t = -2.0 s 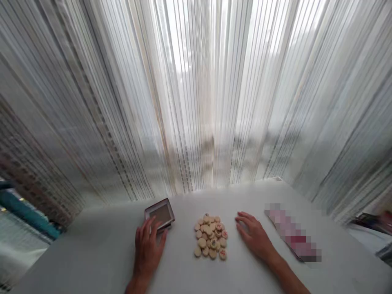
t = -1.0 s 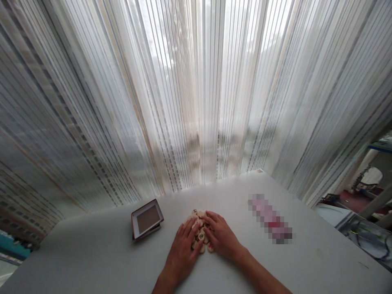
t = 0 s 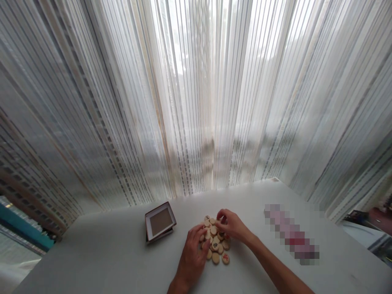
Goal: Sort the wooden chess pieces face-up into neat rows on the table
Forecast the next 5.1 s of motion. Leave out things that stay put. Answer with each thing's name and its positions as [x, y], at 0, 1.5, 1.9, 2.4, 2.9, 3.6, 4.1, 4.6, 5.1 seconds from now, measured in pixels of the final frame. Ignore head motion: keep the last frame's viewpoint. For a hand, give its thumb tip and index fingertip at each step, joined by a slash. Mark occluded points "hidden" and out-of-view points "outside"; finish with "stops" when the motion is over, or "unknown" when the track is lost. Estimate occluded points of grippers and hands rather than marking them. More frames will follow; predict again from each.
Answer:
round wooden chess piece: [217, 223] hidden hidden [226, 223] [230, 218] [230, 217] [227, 219] hidden hidden
round wooden chess piece: hidden hidden hidden [207, 235] [208, 235] [207, 234] [208, 235] [208, 235] [199, 230]
left hand: [207, 240]/[208, 230] [206, 241]/[208, 233] [207, 241]/[209, 234] [206, 241]/[209, 233] [206, 241]/[208, 233] [207, 241]/[209, 232] [207, 241]/[209, 233] [210, 238]/[209, 231] [199, 232]/[198, 228]
right hand: [218, 221]/[218, 220] [225, 229]/[221, 227] [225, 231]/[222, 232] [226, 228]/[224, 228] [232, 226]/[229, 225] [234, 220]/[231, 220] [230, 226]/[224, 221] stops

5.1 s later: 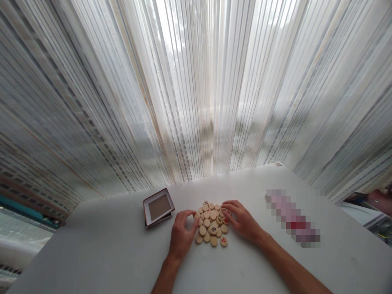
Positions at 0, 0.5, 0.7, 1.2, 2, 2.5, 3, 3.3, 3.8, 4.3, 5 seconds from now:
wooden chess piece with black character: [213, 230] [213, 230] [213, 230] [213, 230] [213, 230] [215, 229] [233, 205] [233, 208] stops
round wooden chess piece: hidden hidden [202, 230] [202, 230] [202, 231] [203, 231] [203, 231] [203, 231] [202, 231] [193, 219] [192, 220]
left hand: [197, 218]/[196, 214] [192, 222]/[192, 222] [192, 222]/[192, 222] [202, 233]/[203, 227] [202, 235]/[205, 232] [203, 234]/[205, 232] [203, 234]/[205, 232] [203, 234]/[206, 231] [203, 233]/[205, 230] [194, 221]/[190, 215] [183, 217]/[183, 216]
right hand: [226, 212]/[221, 208] [226, 212]/[221, 209] [226, 212]/[221, 210] [225, 213]/[221, 213] [215, 235]/[215, 235] [217, 231]/[215, 229] [236, 209]/[234, 208] [234, 209]/[233, 209] [235, 209]/[232, 208] [235, 208]/[230, 205] [215, 240]/[207, 224]

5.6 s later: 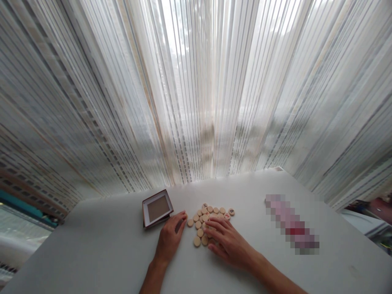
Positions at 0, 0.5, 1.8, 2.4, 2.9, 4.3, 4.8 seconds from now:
round wooden chess piece: [190, 222] [190, 222] [186, 216] stops
left hand: [185, 222]/[187, 216] [186, 221]/[189, 216] [192, 230]/[194, 228] [215, 244]/[216, 219] [213, 239]/[211, 215] [211, 234]/[208, 211] [211, 235]/[206, 212]
right hand: [211, 246]/[204, 232] [210, 246]/[204, 235] [220, 226]/[218, 226] [220, 227]/[211, 216] [216, 237]/[210, 215] [215, 231]/[213, 209] unknown

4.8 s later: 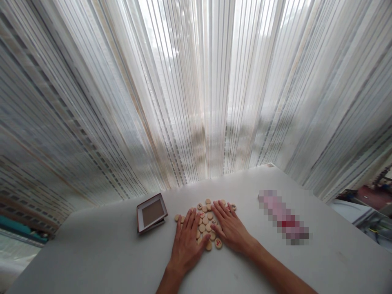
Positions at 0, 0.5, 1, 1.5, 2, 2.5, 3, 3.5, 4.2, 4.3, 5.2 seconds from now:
pile of round wooden chess pieces: [206, 225] [206, 225] [205, 224] [206, 223] [203, 223] [202, 222] [204, 221] [208, 218] [206, 216] stops
left hand: [207, 235]/[202, 213] [206, 234]/[202, 213] [217, 248]/[213, 219] [209, 235]/[202, 214] [201, 239]/[195, 214] [203, 241]/[197, 208] [203, 248]/[198, 209] [206, 224]/[204, 201] [207, 236]/[206, 207] [207, 235]/[206, 206] [195, 234]/[194, 213]

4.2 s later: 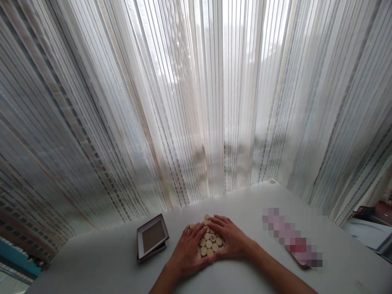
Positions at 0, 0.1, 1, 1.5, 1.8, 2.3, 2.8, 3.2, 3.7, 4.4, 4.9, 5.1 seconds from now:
left hand: [211, 262]/[208, 228] [211, 261]/[209, 227] [198, 260]/[196, 235] [188, 260]/[190, 245] [186, 259]/[189, 253] [203, 285]/[207, 264] unknown
right hand: [217, 259]/[207, 223] [216, 257]/[207, 223] [225, 231]/[220, 222] [226, 247]/[223, 228] [229, 246]/[225, 237] [227, 253]/[224, 230] [230, 248]/[226, 236] [229, 245]/[227, 238] [231, 243]/[226, 235] [231, 243]/[228, 236] [230, 243]/[228, 241] [230, 245]/[229, 242]

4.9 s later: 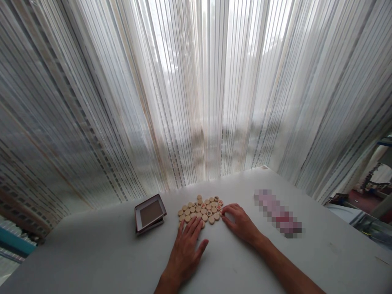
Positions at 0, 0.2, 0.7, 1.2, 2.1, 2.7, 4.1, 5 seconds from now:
wooden chess piece with red character: [222, 214] [222, 214] [222, 221] [211, 235] [209, 236] [209, 236] [210, 239] [210, 241]
left hand: [206, 242]/[205, 221] [205, 241]/[205, 221] [208, 241]/[211, 235] [210, 240]/[210, 233] [208, 239]/[210, 231] [209, 241]/[209, 232] [212, 246]/[213, 237] [212, 246]/[213, 238]
right hand: [224, 217]/[223, 215] [224, 218]/[223, 216] [223, 224]/[221, 218] [213, 242]/[210, 236] [211, 241]/[209, 234] [212, 241]/[209, 234] [212, 236]/[213, 239] [212, 241]/[217, 240]

